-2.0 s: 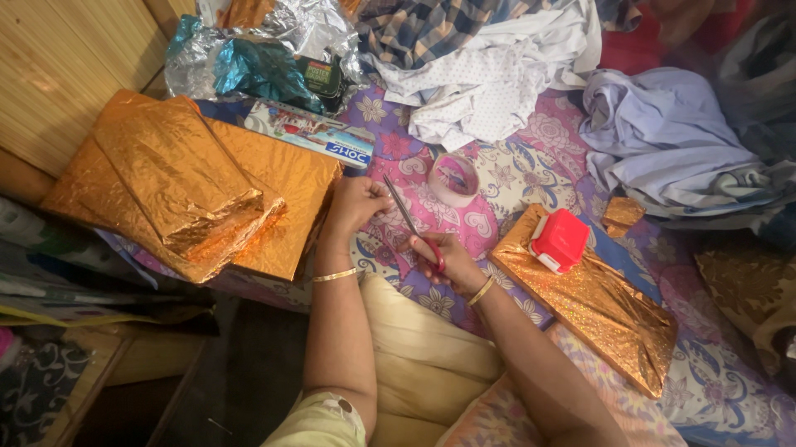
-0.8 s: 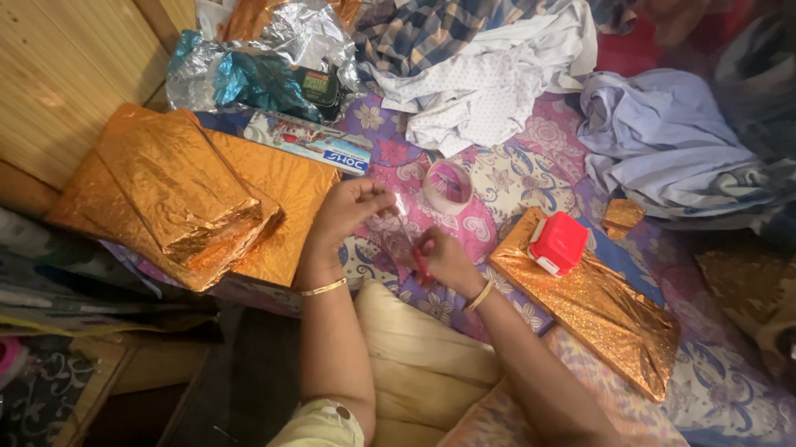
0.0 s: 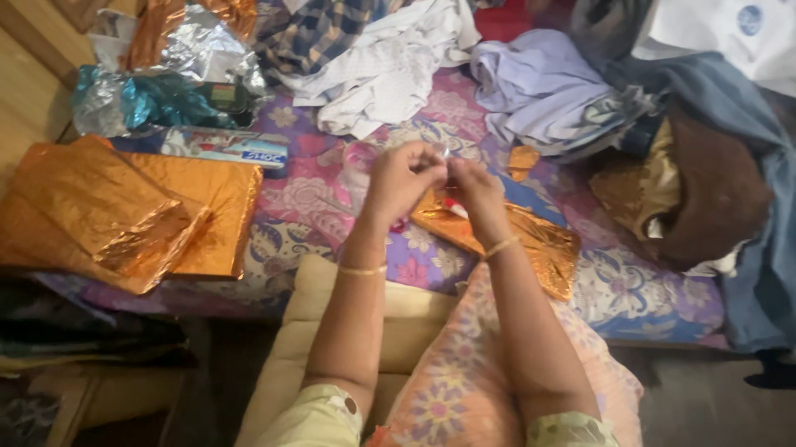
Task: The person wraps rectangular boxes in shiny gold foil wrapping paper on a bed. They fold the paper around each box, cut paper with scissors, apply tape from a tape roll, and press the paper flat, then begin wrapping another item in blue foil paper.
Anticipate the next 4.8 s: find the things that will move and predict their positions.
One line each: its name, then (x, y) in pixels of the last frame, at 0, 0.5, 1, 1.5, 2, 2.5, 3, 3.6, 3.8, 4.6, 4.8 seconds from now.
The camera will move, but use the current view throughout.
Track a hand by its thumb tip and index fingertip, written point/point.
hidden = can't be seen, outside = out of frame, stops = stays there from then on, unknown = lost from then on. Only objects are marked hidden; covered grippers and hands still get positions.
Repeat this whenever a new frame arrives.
small red plastic box: (455, 206) (455, 206) (455, 206) (507, 179) (534, 189) stops
left hand: (442, 171)/(438, 166) (453, 183)/(453, 176) (427, 191)/(429, 182) (441, 218)/(440, 218) (445, 224)/(444, 220) stops
right hand: (455, 167)/(442, 172) (463, 184)/(463, 183) (493, 174)/(523, 147) (487, 185)/(540, 152) (477, 200)/(482, 210) (458, 208)/(469, 216) (452, 217)/(470, 218) (452, 220)/(485, 216) (456, 217)/(485, 210) (457, 206)/(486, 210) (458, 209)/(485, 212)

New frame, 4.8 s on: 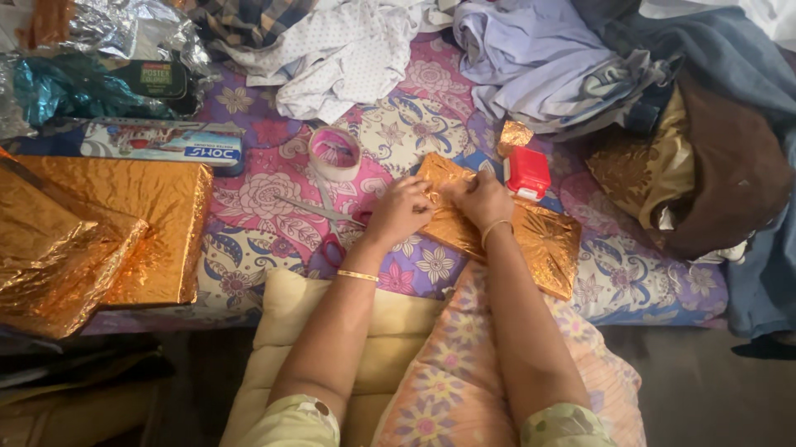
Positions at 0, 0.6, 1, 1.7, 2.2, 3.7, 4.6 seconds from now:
roll of clear tape: (335, 153) (335, 153) (335, 153) (335, 153) (335, 153) (365, 155) (386, 168)
left hand: (431, 211)/(430, 209) (431, 208)/(430, 206) (415, 193)/(421, 179) (418, 195)/(416, 180) (380, 155)/(376, 149) (341, 179)/(332, 172) (354, 182)/(352, 144)
right hand: (444, 191)/(473, 192) (453, 205)/(475, 188) (445, 207)/(475, 192) (447, 204)/(479, 190) (472, 187)/(496, 172) (385, 185)/(382, 167) (392, 188)/(397, 180)

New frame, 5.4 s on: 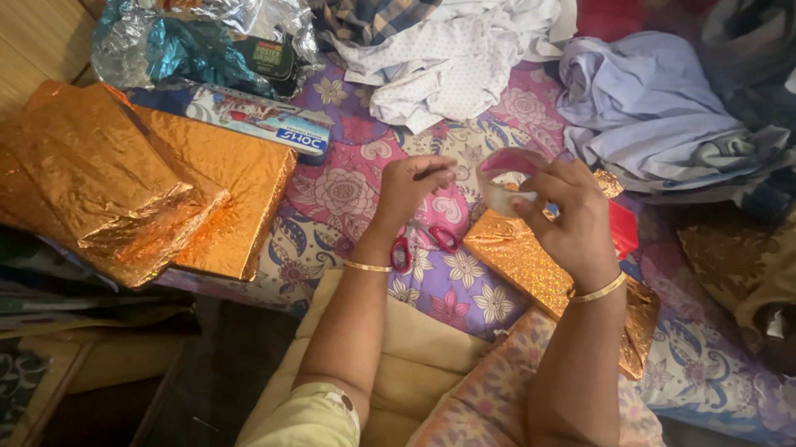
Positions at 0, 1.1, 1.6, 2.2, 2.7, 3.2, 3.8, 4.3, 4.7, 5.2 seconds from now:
red-handled scissors: (413, 227) (413, 227) (413, 227) (413, 224) (462, 273) (422, 229) (419, 206) stops
roll of clear tape: (511, 181) (470, 165) (474, 170) stops
left hand: (449, 175)/(454, 159) (413, 162)/(403, 164) (429, 178)/(419, 178) (409, 159)/(393, 174) (405, 170)/(399, 168) (410, 167)/(403, 167) (403, 168)/(400, 169) stops
right hand: (519, 204)/(529, 191) (474, 192)/(478, 192) (473, 189)/(476, 183) (401, 265)/(429, 239) (456, 287)/(455, 278) (446, 234)/(417, 255) (426, 209)/(413, 228) (423, 216)/(412, 231) (423, 220)/(413, 234) (419, 216)/(407, 231)

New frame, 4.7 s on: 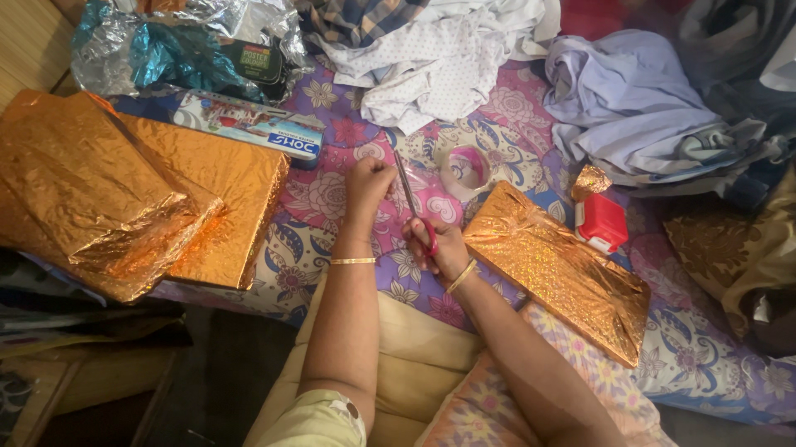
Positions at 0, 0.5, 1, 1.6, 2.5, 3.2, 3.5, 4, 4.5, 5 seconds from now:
left hand: (394, 168)/(392, 172) (392, 170)/(389, 175) (380, 143)/(391, 148) (481, 193)/(477, 188) (508, 261)/(499, 230) (510, 278)/(490, 230) (504, 273)/(487, 249) (503, 273)/(486, 237) (498, 271)/(485, 241) (499, 272)/(484, 245)
right hand: (416, 220)/(406, 234) (411, 216)/(400, 231) (398, 238)/(410, 227) (497, 190)/(498, 186) (527, 193)/(528, 192) (495, 209)/(508, 205) (489, 208)/(533, 189) (490, 205)/(543, 198) (496, 219)/(535, 207) (490, 203)/(533, 202)

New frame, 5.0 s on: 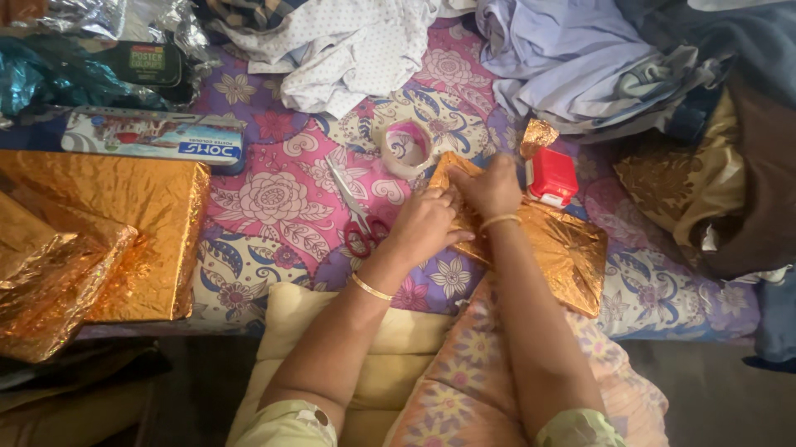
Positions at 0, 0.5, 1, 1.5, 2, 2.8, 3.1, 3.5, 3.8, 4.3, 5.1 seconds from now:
flat gold-wrapped box: (519, 232) (517, 232) (526, 236) (527, 262) (530, 322) (398, 233) (360, 202) (426, 175) (317, 185) (284, 211) (241, 210)
stack of two gold-wrapped boxes: (37, 264) (37, 264) (37, 264) (37, 264) (37, 264) (37, 264) (37, 264) (37, 264) (37, 264) (37, 264) outside
left hand: (467, 241)/(449, 215) (456, 194)/(448, 191) (445, 195)/(413, 192) (426, 210)/(430, 171) (391, 222)/(393, 168) (387, 196)/(370, 161) (446, 214)/(457, 189) (403, 185)/(385, 139) (378, 177)/(345, 148) (82, 212)/(109, 221) (94, 243)/(84, 227)
right hand: (450, 171)/(493, 163) (455, 188)/(491, 174) (447, 166)/(470, 152) (428, 186)/(457, 146) (486, 184)/(561, 131) (426, 197)/(429, 154) (475, 165)/(474, 147) (538, 168)/(514, 132) (436, 197)/(431, 163) (388, 200)/(386, 180) (372, 191)/(375, 157)

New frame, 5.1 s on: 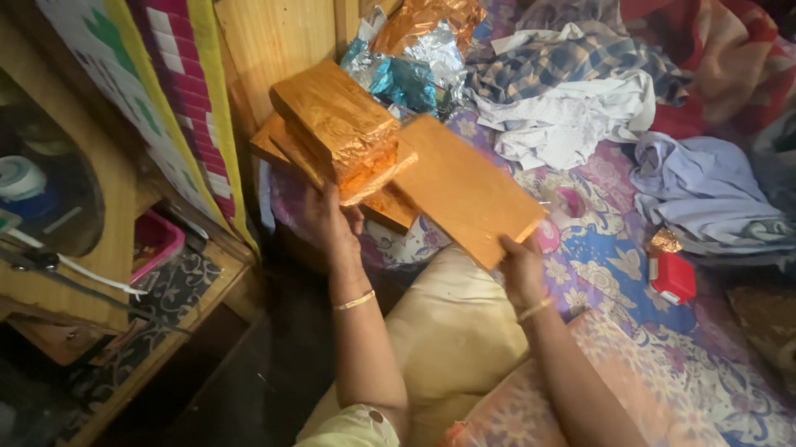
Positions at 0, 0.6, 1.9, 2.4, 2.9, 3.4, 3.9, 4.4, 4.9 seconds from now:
flat gold-wrapped box: (465, 190) (402, 176) (383, 174) stops
blue and silver foil sheet: (404, 75) (404, 75) (404, 75) (443, 86) (616, 193) (623, 273) (633, 279) (616, 268) (635, 267)
dark green poster colours tin: hidden hidden (413, 100) (429, 96) (581, 196) (607, 299) (601, 290) (603, 276) (590, 272)
left hand: (329, 181)/(324, 170) (342, 184)/(328, 186) (432, 102)/(432, 75) (462, 111)/(476, 91) (594, 239)/(619, 230) (614, 342)/(637, 340) (556, 246)/(548, 236) (521, 241)/(513, 230) (555, 245)/(557, 223)
right hand: (501, 236)/(511, 214) (403, 207)/(419, 180) (439, 220)/(469, 183) (441, 210)/(474, 174) (673, 248)/(637, 217) (619, 311)/(642, 315) (577, 287)/(625, 282) (579, 299)/(612, 292) (559, 288)/(599, 281)

